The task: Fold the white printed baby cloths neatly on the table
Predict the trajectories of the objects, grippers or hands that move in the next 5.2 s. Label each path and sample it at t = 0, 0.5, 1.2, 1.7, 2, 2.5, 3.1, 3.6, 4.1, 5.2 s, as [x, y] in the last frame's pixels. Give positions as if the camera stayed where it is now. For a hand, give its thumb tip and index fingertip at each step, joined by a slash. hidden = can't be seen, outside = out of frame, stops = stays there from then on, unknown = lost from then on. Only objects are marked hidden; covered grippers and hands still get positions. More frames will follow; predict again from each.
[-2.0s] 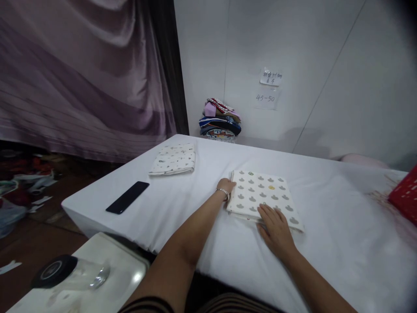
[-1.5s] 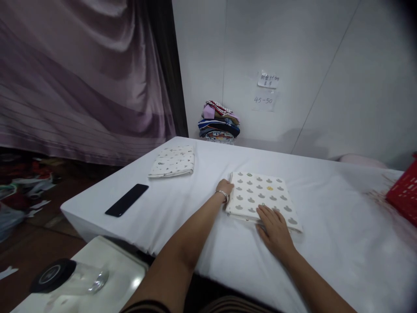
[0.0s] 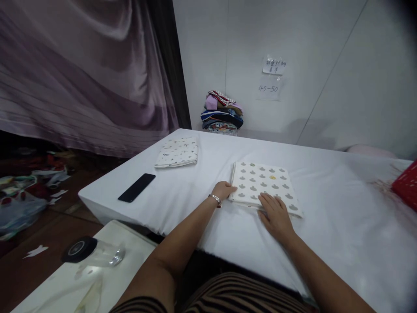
left hand: [235, 188]/[232, 189] [235, 185]/[231, 188] [235, 172]/[234, 174] [238, 165]/[234, 165] [238, 163]/[235, 166] [234, 163]/[233, 166] [251, 174]/[246, 165] [250, 177]/[241, 168] [250, 177]/[241, 168] [256, 170]/[248, 162]
right hand: [261, 211]/[258, 196] [261, 211]/[258, 195] [260, 210]/[257, 195] [260, 210]/[257, 195] [261, 210]/[258, 194] [262, 211]/[260, 193] [262, 210]/[257, 195] [266, 198]/[263, 182] [262, 174]/[267, 167] [260, 194]/[261, 183]

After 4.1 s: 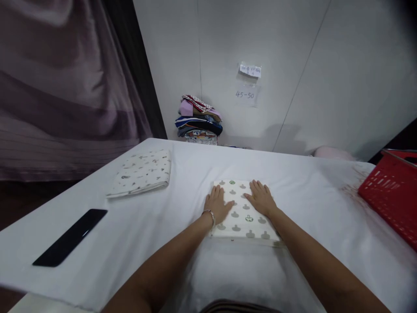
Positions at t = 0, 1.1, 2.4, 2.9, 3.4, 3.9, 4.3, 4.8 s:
folded white mushroom-print baby cloth: [243, 208] [243, 208] [243, 208] [243, 208] [246, 207] [278, 211] [262, 220] [260, 214]
left hand: [232, 201]/[222, 189] [239, 191]/[230, 179] [229, 239]/[240, 226] [224, 241]/[242, 227] [230, 240]/[239, 219] [233, 223]/[238, 192] [236, 187]/[227, 182] [234, 183]/[225, 180]
right hand: [246, 195]/[250, 184] [245, 225]/[245, 208] [280, 248]/[276, 225] [284, 241]/[270, 228] [288, 230]/[274, 214] [334, 213]/[329, 187] [284, 187]/[283, 182] [275, 193]/[276, 185]

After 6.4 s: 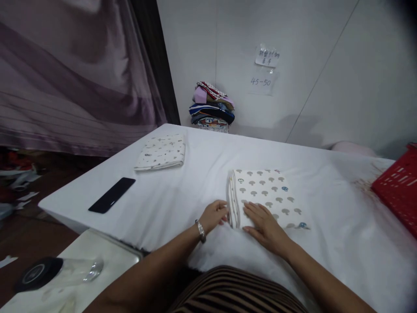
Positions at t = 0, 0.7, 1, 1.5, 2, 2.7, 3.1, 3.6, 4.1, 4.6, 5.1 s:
left hand: [230, 209]/[228, 206] [239, 181]/[235, 185] [235, 185]/[231, 188] [233, 181]/[229, 184] [237, 174]/[232, 176] [248, 183]/[242, 172] [248, 182]/[242, 171] [253, 197]/[246, 182] [248, 192]/[239, 179] [240, 188]/[238, 179] [234, 205]/[228, 213]
right hand: [247, 229]/[242, 209] [247, 224]/[240, 209] [243, 229]/[234, 216] [243, 231]/[232, 217] [242, 231]/[231, 217] [234, 245]/[223, 230] [250, 213]/[251, 197] [265, 191]/[262, 181] [282, 190]/[287, 183] [293, 210]/[298, 202] [262, 217]/[260, 204]

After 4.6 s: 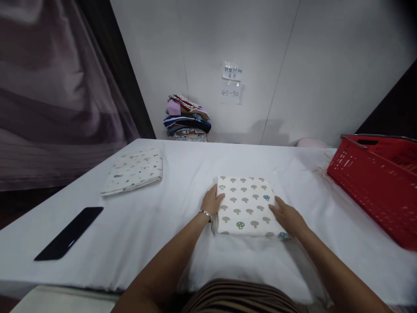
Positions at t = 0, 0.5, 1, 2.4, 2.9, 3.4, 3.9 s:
left hand: [223, 194]/[221, 186] [218, 213]/[214, 222] [219, 222]/[215, 230] [218, 200]/[218, 200] [221, 190]/[217, 190] [219, 190]/[217, 189] [219, 191]/[215, 185]
right hand: [273, 205]/[276, 198] [246, 219]/[243, 206] [234, 239]/[226, 220] [227, 239]/[220, 220] [235, 192]/[236, 183] [229, 186]/[228, 176] [217, 180]/[217, 178]

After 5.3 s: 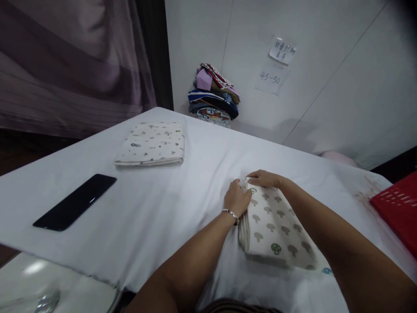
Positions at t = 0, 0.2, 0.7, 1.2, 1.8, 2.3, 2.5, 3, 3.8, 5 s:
left hand: [249, 189]/[240, 180] [250, 191]/[242, 182] [249, 190]/[246, 187] [248, 190]/[241, 185] [249, 189]/[243, 189] [249, 190]/[244, 190] [249, 190]/[244, 189] [250, 191]/[244, 190] [247, 224]/[244, 228] [243, 217]/[242, 221]
right hand: [249, 183]/[245, 181] [252, 182]/[249, 182] [251, 183]/[247, 181] [254, 193]/[250, 183] [257, 259]/[253, 229] [259, 246]/[252, 226] [254, 251]/[244, 232] [263, 255]/[248, 237] [306, 235]/[306, 224] [309, 236]/[307, 223]

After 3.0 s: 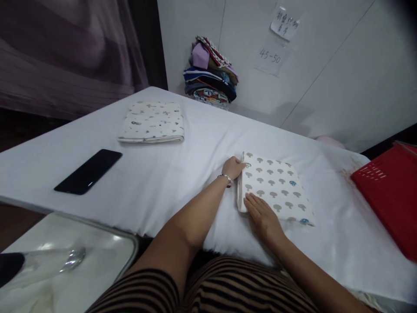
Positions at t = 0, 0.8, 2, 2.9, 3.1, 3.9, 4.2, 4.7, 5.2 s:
left hand: [246, 165]/[240, 165] [242, 190]/[239, 193] [239, 185]/[238, 188] [243, 169]/[240, 172] [239, 168]/[239, 173] [243, 162]/[241, 168] [240, 161]/[240, 167] [239, 159]/[239, 166] [243, 153]/[242, 150]
right hand: [255, 212]/[243, 198] [291, 199]/[292, 192] [293, 199]/[293, 191] [294, 200]/[293, 191] [294, 200]/[293, 191] [293, 200]/[293, 191] [293, 199]/[293, 191] [281, 182]/[282, 169] unknown

